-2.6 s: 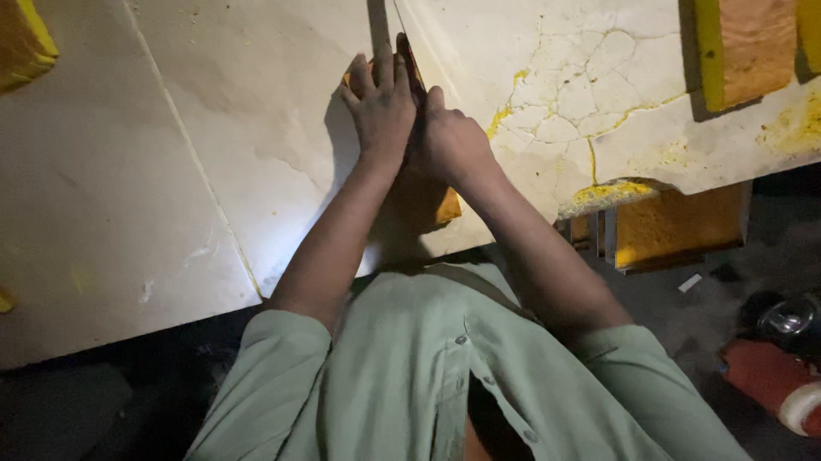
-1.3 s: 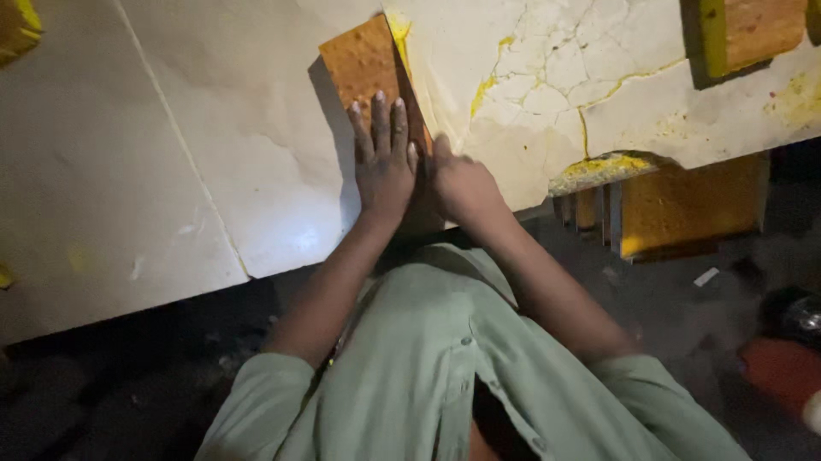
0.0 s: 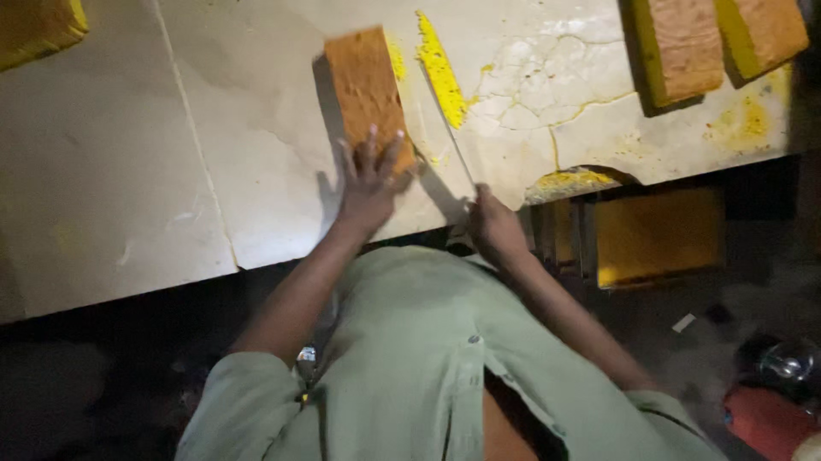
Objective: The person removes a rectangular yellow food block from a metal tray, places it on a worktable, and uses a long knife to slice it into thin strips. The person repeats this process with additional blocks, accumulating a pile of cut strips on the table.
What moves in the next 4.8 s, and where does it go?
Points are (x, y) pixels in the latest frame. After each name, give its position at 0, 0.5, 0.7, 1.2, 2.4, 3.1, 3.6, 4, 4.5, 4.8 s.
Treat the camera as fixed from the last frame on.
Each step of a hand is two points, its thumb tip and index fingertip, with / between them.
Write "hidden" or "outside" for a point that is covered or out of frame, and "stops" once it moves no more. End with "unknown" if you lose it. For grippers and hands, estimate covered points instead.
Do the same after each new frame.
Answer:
long knife: (453, 138) (462, 63) (593, 18) (589, 78) (501, 222) (494, 219) (472, 166) (472, 166) (485, 221) (455, 130)
yellow cake block with brown top: (369, 102) (301, 14) (306, 24) (412, 162) (415, 189) (416, 185) stops
long yellow cake trimming: (440, 70) (469, 48) hidden hidden hidden hidden hidden hidden hidden hidden
left hand: (403, 172)/(408, 145) (344, 52)/outside (347, 26)/outside (450, 182)/(447, 113) (479, 179)/(469, 140) (475, 173)/(463, 133) (469, 175)/(454, 135) (468, 173)/(455, 134) (464, 177)/(450, 136) (455, 173)/(446, 137)
right hand: (474, 209)/(477, 192) (523, 100)/(521, 96) (569, 69)/(572, 73) (596, 149)/(604, 148) (514, 283)/(517, 248) (510, 280)/(512, 264) (484, 251)/(503, 208) (489, 241)/(497, 212) (496, 287)/(502, 247) (470, 221)/(480, 187)

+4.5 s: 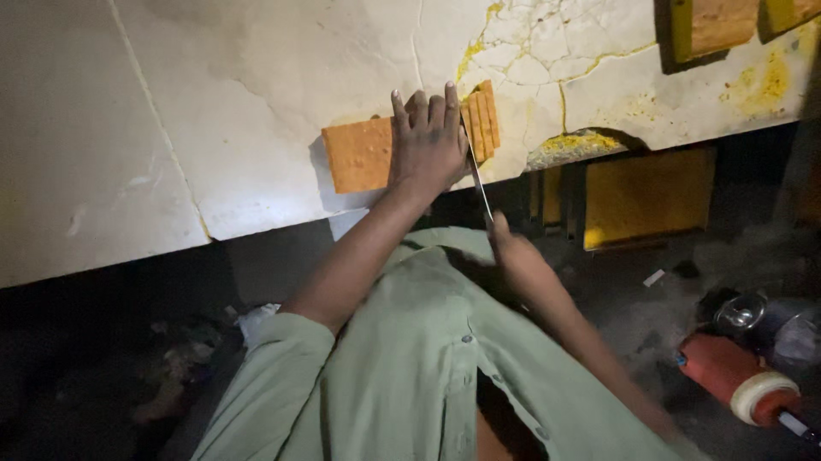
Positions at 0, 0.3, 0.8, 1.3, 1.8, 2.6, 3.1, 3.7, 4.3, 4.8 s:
long knife: (478, 183) (451, 79) (458, 128) (472, 186) (455, 151) (462, 186) (440, 147) (421, 106) (409, 82) (417, 95)
left hand: (460, 135)/(445, 87) (450, 130)/(441, 88) (452, 134)/(438, 87) (447, 138)/(432, 89) (440, 136)/(426, 87) (435, 138)/(420, 92) (428, 137)/(413, 89) (421, 137)/(404, 91) (415, 133)/(398, 89) (414, 135)/(394, 86)
right hand: (488, 254)/(496, 212) (464, 183)/(476, 146) (477, 212)/(485, 174) (474, 272)/(492, 216) (468, 232)/(476, 182) (460, 255)/(474, 223) (452, 232)/(466, 185) (448, 210)/(453, 160) (437, 195)/(446, 145) (430, 194)/(442, 157)

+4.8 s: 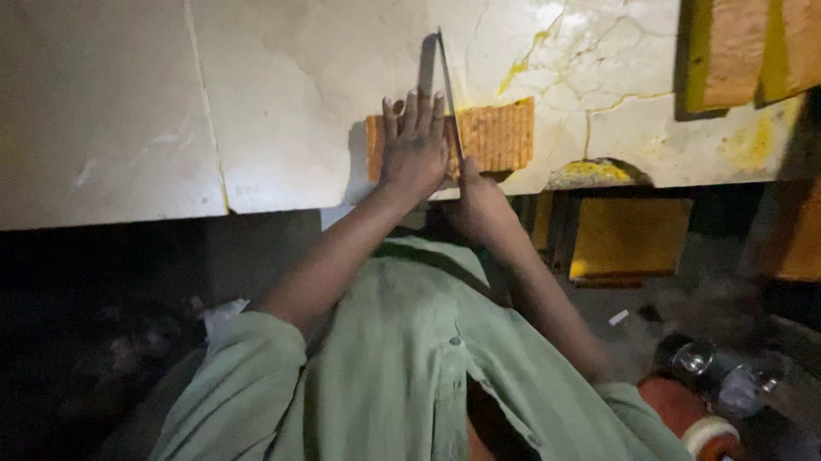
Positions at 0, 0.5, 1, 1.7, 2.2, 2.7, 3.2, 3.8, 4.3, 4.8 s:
long knife: (452, 105) (448, 158) (460, 197) (450, 191) (425, 112) (430, 108) (438, 180) (438, 197) (414, 136) (405, 86)
left hand: (447, 141)/(438, 92) (441, 145)/(433, 99) (437, 145)/(428, 98) (432, 144)/(424, 96) (418, 133)/(412, 91) (421, 134)/(413, 89) (424, 146)/(412, 99) (416, 144)/(407, 99) (407, 139)/(400, 96) (404, 138)/(397, 90)
right hand: (448, 200)/(465, 167) (462, 241)/(474, 202) (453, 281)/(470, 235) (461, 262)/(467, 228) (432, 221)/(450, 165) (433, 200)/(446, 163) (451, 254)/(458, 221) (439, 277)/(451, 236) (420, 248)/(437, 192) (413, 193)/(427, 151)

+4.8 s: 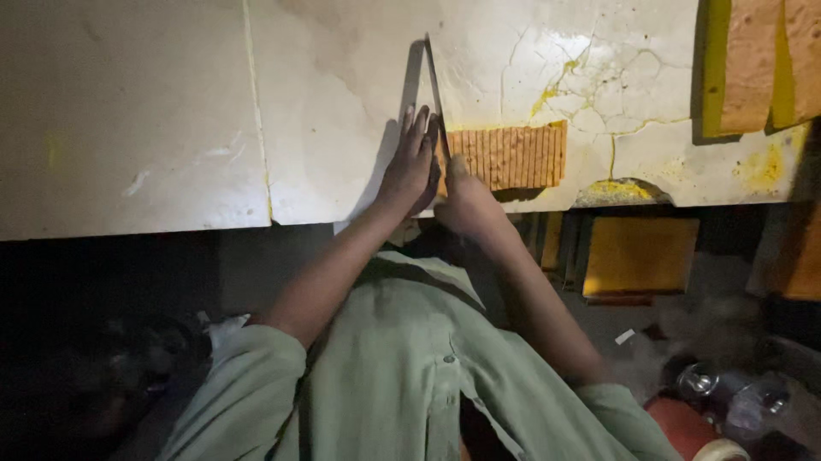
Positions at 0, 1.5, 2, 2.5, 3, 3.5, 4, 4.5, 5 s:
long knife: (439, 109) (431, 136) (430, 125) (425, 117) (421, 162) (553, 96) (486, 36) outside (340, 71)
yellow cake block with brown top: (494, 159) (490, 161) (492, 161) (492, 161) (489, 164) (475, 159) (401, 115) outside outside
left hand: (436, 157)/(433, 113) (425, 160)/(421, 116) (421, 161)/(415, 115) (422, 164)/(413, 122) (415, 168)/(409, 125) (393, 188)/(385, 149) (337, 155)/(317, 116) (62, 68)/outside (227, 106)/(197, 62)
right hand: (443, 210)/(457, 170) (430, 244)/(448, 194) (434, 219)/(445, 192) (418, 227)/(437, 188) (420, 244)/(431, 219) (558, 187)/(565, 174) (469, 125)/(482, 110) outside (387, 144)/(376, 145)

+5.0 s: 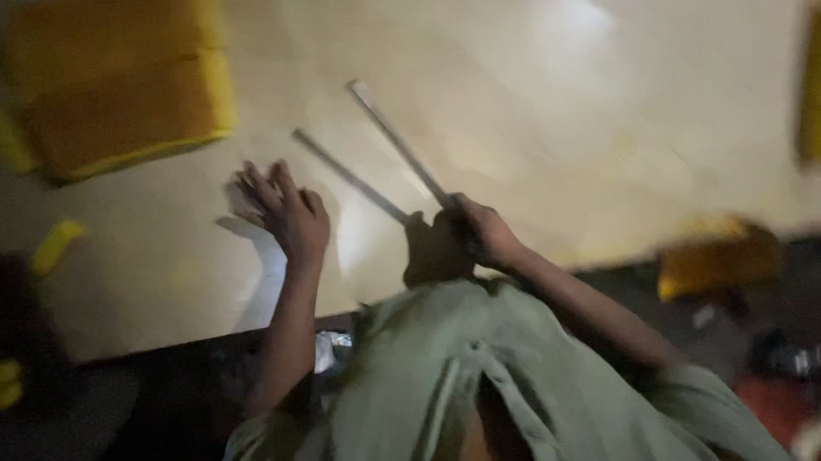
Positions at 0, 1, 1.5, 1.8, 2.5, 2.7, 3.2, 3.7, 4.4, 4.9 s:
long knife: (404, 151) (748, 243) outside (799, 100) (632, 218) (598, 228) (604, 210) (608, 201) (594, 162) (582, 202)
yellow cake block with brown top: outside outside outside (697, 152) (573, 215) (540, 238) (537, 242) (531, 236) (533, 235) (540, 236)
left hand: (305, 196)/(277, 166) (673, 123)/(698, 98) outside (638, 121)/(635, 83) (613, 234)/(638, 162) (597, 255)/(605, 186) (604, 227)/(600, 188) (602, 243)/(607, 220) (587, 215)/(589, 184) (598, 223)/(595, 184)
right hand: (456, 216)/(444, 214) (727, 306)/(735, 297) (814, 189)/outside (757, 190)/(765, 179) (635, 290)/(642, 271) (619, 298)/(619, 274) (618, 298)/(625, 262) (593, 282)/(607, 269) (594, 251)/(607, 221) (588, 283)/(605, 246)

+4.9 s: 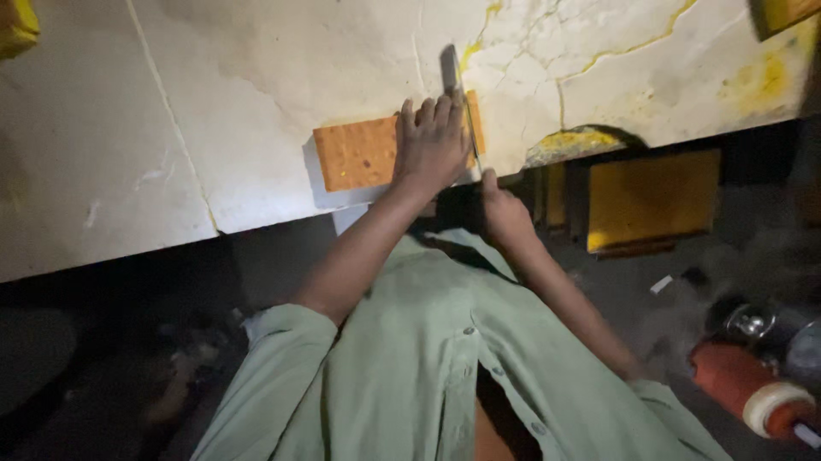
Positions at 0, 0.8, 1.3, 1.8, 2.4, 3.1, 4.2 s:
long knife: (470, 125) (458, 84) (461, 140) (476, 185) (458, 157) (464, 182) (417, 78)
left hand: (464, 134)/(454, 88) (455, 127)/(441, 83) (454, 134)/(440, 90) (448, 136)/(434, 90) (442, 132)/(427, 87) (437, 136)/(422, 90) (424, 130)/(409, 91)
right hand: (483, 214)/(497, 173) (460, 188)/(480, 149) (488, 226)/(493, 189) (483, 257)/(493, 213) (468, 241)/(479, 186) (463, 256)/(480, 202) (434, 187)/(450, 142)

